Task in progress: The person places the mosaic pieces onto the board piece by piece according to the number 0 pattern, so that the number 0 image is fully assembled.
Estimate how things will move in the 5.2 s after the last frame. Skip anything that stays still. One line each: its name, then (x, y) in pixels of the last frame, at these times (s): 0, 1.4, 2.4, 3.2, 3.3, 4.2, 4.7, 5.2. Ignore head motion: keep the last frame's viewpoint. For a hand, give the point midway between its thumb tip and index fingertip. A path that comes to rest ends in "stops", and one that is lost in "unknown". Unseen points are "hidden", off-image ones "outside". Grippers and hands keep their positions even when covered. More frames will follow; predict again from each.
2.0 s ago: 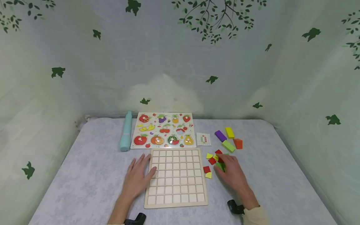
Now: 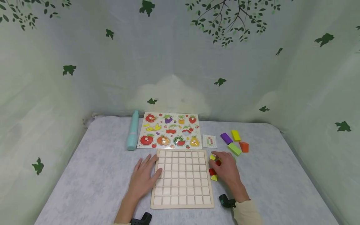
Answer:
yellow quarter-circle tile: (213, 157) (207, 160) (177, 161) stops
right hand: (206, 157) (202, 161) (174, 161) (170, 163) (170, 161) (189, 161) (203, 169) (206, 172)

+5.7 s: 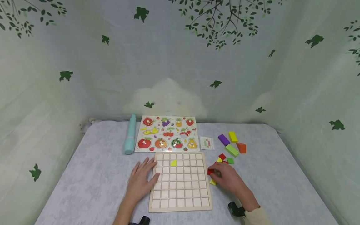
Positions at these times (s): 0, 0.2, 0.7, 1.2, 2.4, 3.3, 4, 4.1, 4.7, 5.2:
red square tile: (210, 171) (209, 169) (196, 166) (184, 165) (179, 163) stops
right hand: (203, 173) (201, 171) (188, 167) (178, 165) (174, 165) (180, 165) (204, 162) (206, 161) (213, 162) (213, 162)

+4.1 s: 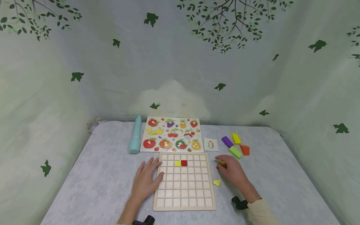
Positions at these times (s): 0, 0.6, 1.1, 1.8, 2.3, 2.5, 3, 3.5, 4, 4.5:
yellow quarter-circle tile: (223, 162) (222, 162) (221, 162) (218, 159) (204, 161) (199, 161) (191, 163) stops
right hand: (210, 162) (217, 163) (216, 163) (212, 160) (197, 161) (193, 162) (184, 163) (184, 164) (200, 162) (210, 165)

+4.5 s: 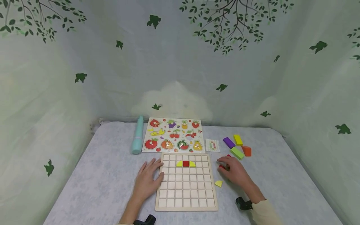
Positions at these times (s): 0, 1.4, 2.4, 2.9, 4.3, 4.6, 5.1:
red square tile: hidden (200, 170) (192, 171) stops
right hand: (212, 165) (194, 171) (189, 173) (189, 173) (218, 161) stops

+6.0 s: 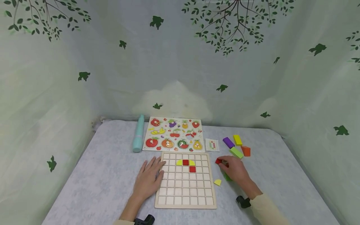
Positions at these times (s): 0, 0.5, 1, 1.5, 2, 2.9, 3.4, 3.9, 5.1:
red square tile: (218, 161) (205, 168) (194, 176) stops
red square tile: (230, 166) (230, 166) (230, 166) (230, 166) (230, 166) (230, 165) (229, 165) (229, 165) (198, 179)
right hand: (213, 163) (199, 169) (189, 178) (188, 179) (192, 178) (222, 168) (221, 166) (221, 167) (191, 180)

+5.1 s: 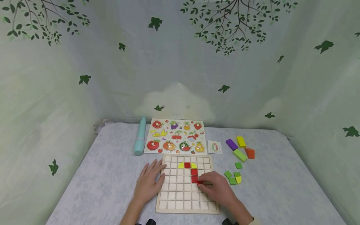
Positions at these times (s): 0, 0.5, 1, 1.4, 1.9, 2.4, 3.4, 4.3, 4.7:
red square tile: (200, 182) (195, 188) stops
yellow quarter-circle tile: (221, 186) (221, 186) (221, 186) (221, 186) (220, 186) (220, 186) (219, 187) (195, 195) (194, 194)
right hand: (192, 184) (187, 189) (191, 188) (204, 182) (213, 187) (212, 186) (210, 188) (189, 195) (190, 194)

